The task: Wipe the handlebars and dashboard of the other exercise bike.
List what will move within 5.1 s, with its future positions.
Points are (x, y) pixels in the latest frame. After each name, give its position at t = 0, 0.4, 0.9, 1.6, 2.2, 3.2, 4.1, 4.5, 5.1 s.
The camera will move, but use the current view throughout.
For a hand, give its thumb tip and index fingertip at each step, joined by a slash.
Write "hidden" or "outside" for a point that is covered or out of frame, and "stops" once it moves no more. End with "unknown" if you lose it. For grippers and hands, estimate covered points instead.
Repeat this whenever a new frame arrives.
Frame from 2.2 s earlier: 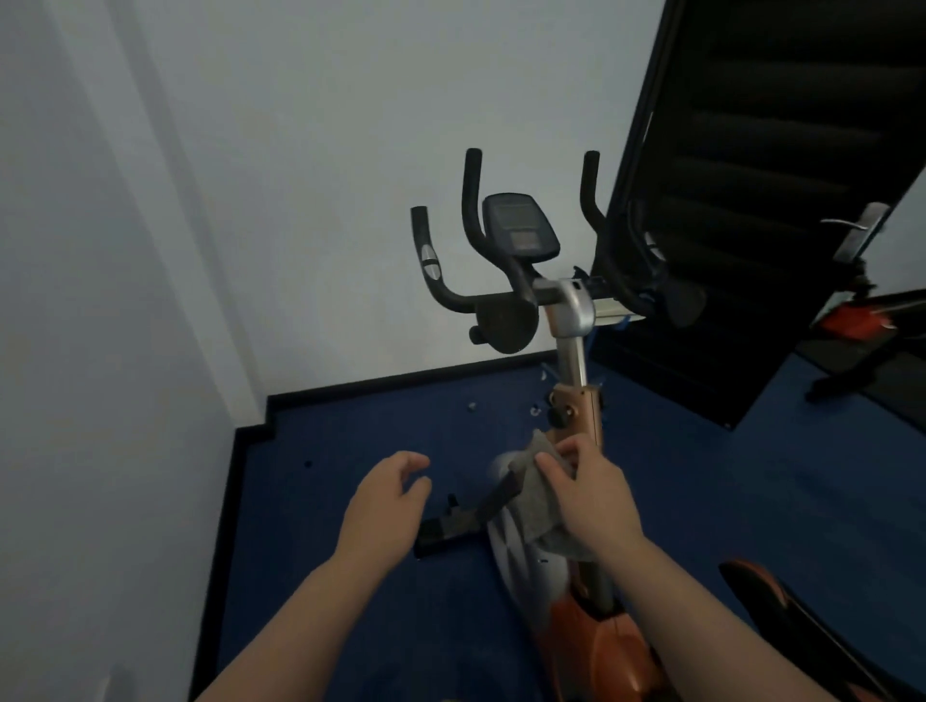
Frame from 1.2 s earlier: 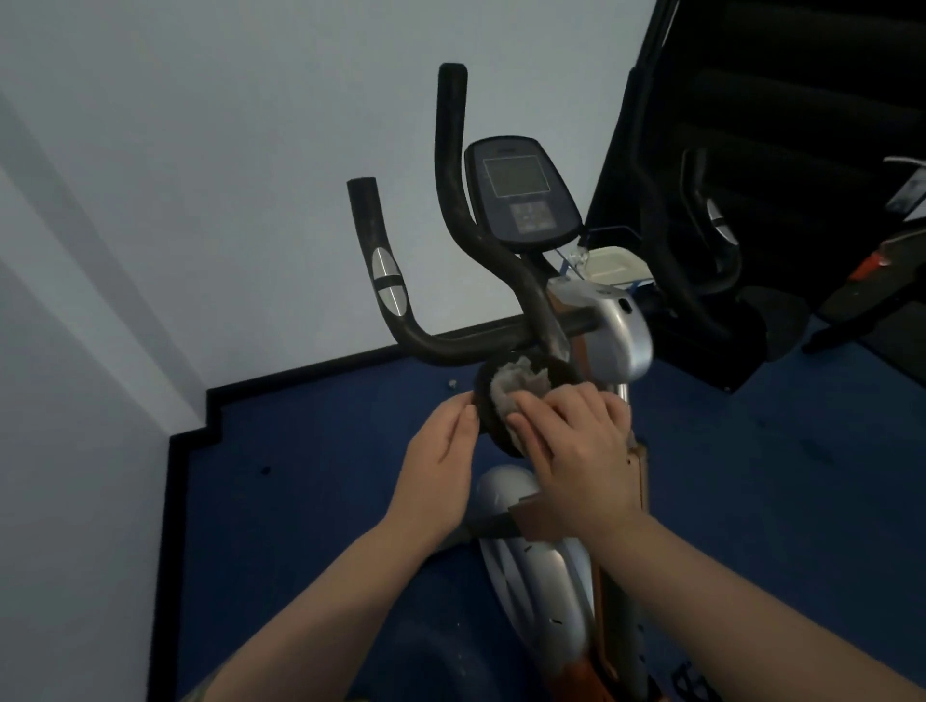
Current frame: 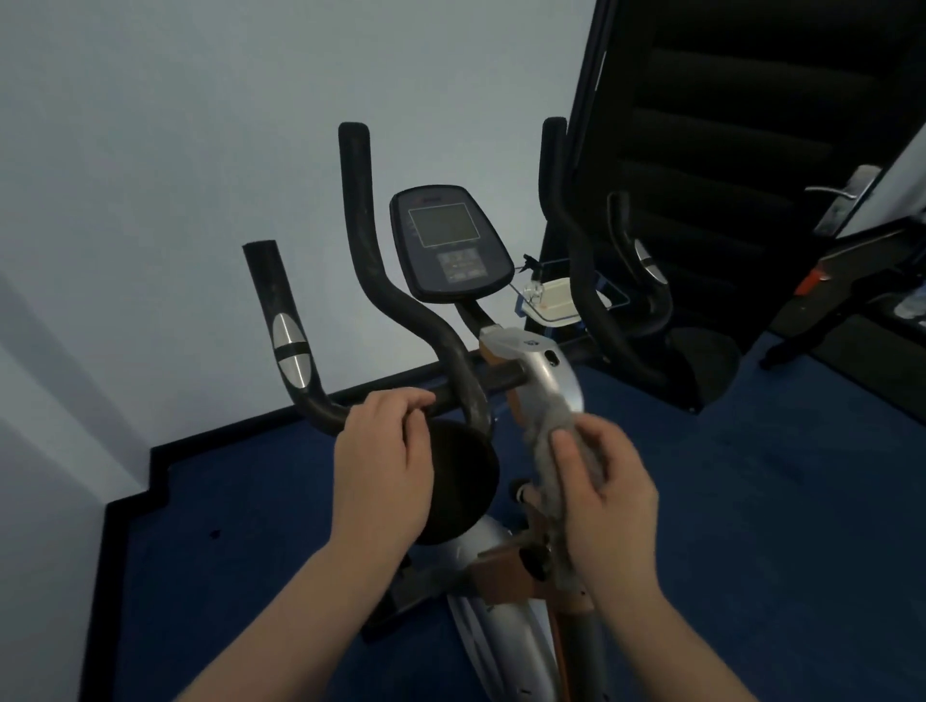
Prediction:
grey rag: (551, 456) (478, 404) (487, 409) (469, 391) (497, 412) (417, 322) (342, 164) (354, 176) (348, 174)
left hand: (416, 409)/(436, 395) (423, 391)/(411, 366) (421, 398)/(421, 376) (419, 400)/(419, 381) (417, 404)/(420, 386) (276, 234)/(282, 207) (281, 208)/(307, 254) stops
right hand: (556, 435)/(555, 420) (471, 412)/(469, 407) (477, 421)/(479, 414) (437, 392)/(444, 384) (471, 425)/(489, 413) (400, 311)/(416, 302) (328, 125)/(341, 118) (346, 125)/(361, 125) (351, 128)/(350, 115)

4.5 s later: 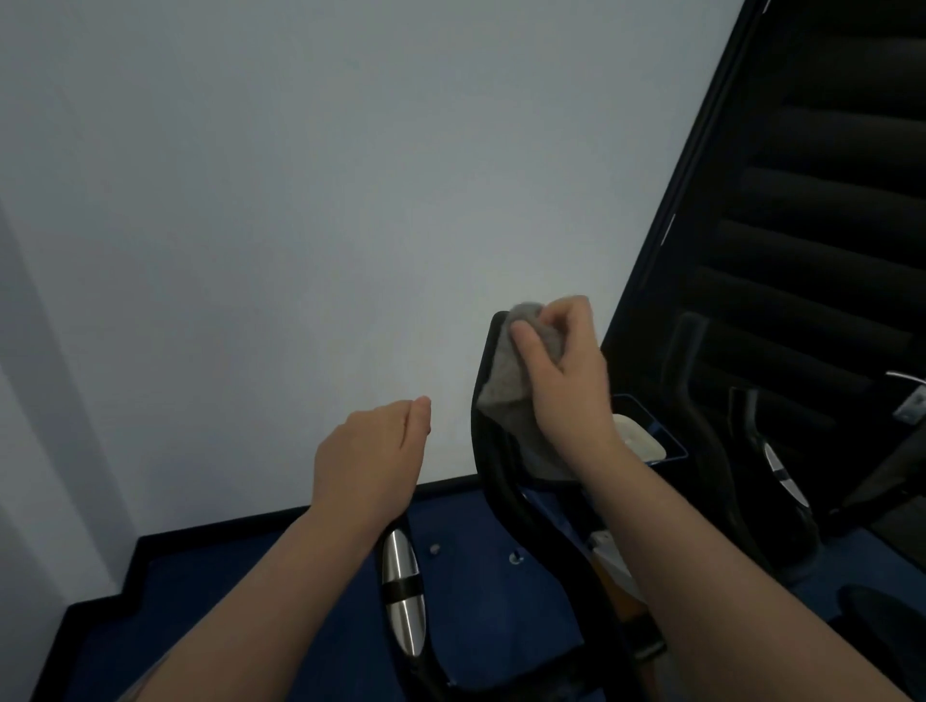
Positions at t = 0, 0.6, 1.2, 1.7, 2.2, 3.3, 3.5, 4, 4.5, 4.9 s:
grey rag: (512, 379) (496, 367) (500, 392) (484, 327) (473, 326) (583, 588) (621, 633) (678, 695) (621, 667) (561, 697)
left hand: (416, 397)/(421, 437) (420, 395)/(419, 441) (420, 391)/(419, 441) (418, 395)/(416, 438) (414, 391)/(416, 435) (574, 676)/(593, 631) outside/(604, 691) outside outside outside/(395, 697)
right hand: (514, 325)/(533, 329) (514, 323)/(510, 306) (522, 336)/(505, 346) (499, 337)/(473, 325) (463, 361)/(451, 351) (578, 567)/(566, 522) (622, 651)/(608, 606) (675, 632)/(647, 605) (623, 613)/(614, 600) outside/(554, 651)

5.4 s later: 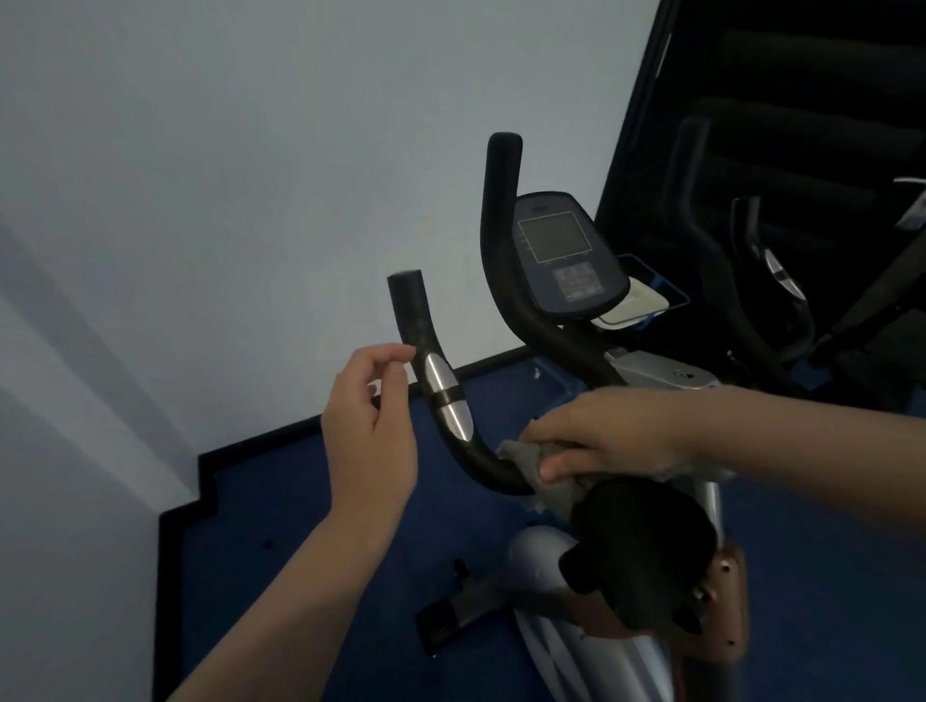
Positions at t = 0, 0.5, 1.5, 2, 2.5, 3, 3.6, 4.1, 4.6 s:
grey rag: (547, 475) (453, 451) (385, 304) (408, 303) (424, 323) (540, 468) (493, 466) (429, 366) (461, 405)
left hand: (393, 364)/(418, 355) (369, 295)/(386, 262) (329, 290)/(349, 269) (313, 304)/(336, 282) (401, 339)/(414, 300) (466, 376)/(461, 329) (439, 342)/(427, 276) (372, 271)/(419, 262) (372, 290)/(408, 249)
right hand: (537, 473)/(535, 463) (445, 431)/(461, 425) (384, 284)/(373, 268) (410, 285)/(421, 276) (401, 318)/(416, 299) (523, 469)/(535, 463) (468, 469)/(503, 468) (408, 369)/(439, 359) (386, 319)/(423, 271)

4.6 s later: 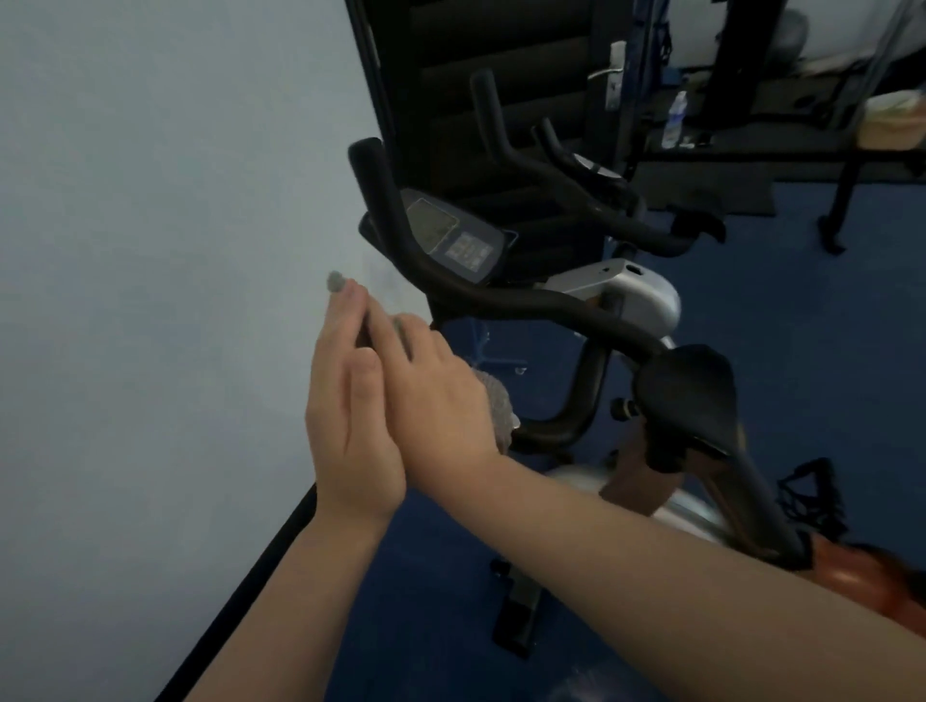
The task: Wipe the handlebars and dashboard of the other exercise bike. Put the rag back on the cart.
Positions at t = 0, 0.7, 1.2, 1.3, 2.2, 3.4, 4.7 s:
grey rag: (489, 402) (558, 392) (578, 415) (571, 425) outside outside outside
left hand: (361, 346)/(358, 290) (466, 391)/(477, 349) (472, 397)/(484, 357) (474, 397)/(486, 360) (855, 656)/(819, 580) outside outside
right hand: (363, 376)/(369, 309) (560, 384)/(611, 360) (617, 369)/(558, 374) (608, 382)/(552, 382) outside outside outside

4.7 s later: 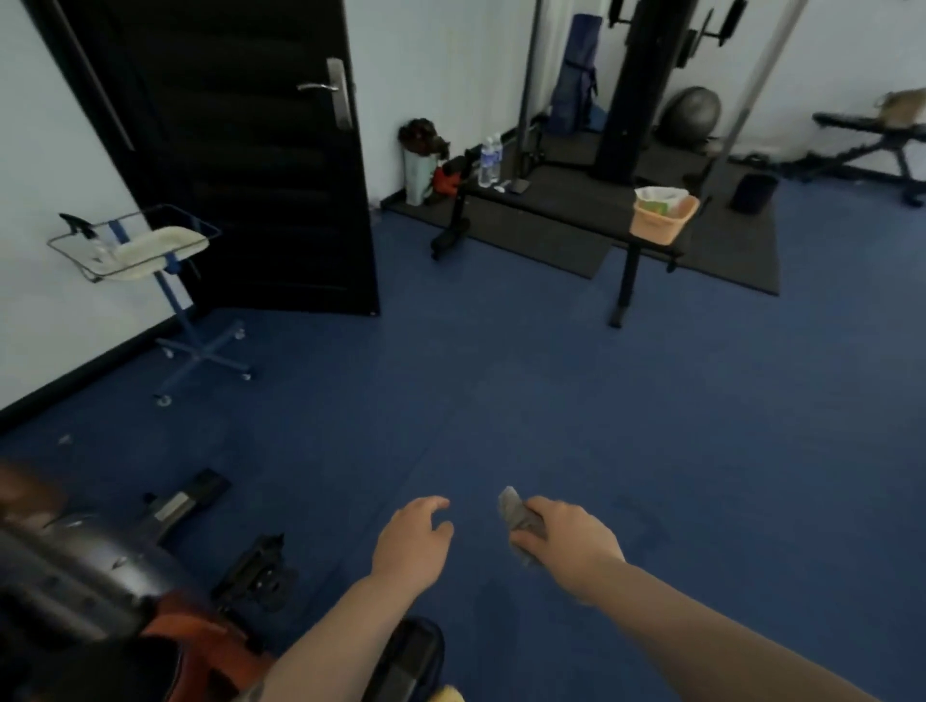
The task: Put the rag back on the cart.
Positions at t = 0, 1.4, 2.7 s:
grey rag: (518, 518) (258, 233) (149, 220)
left hand: (448, 516)/(448, 494) (224, 269)/(218, 267) (118, 221)/(117, 224)
right hand: (519, 530)/(525, 529) (251, 234)/(261, 238) (139, 212)/(148, 220)

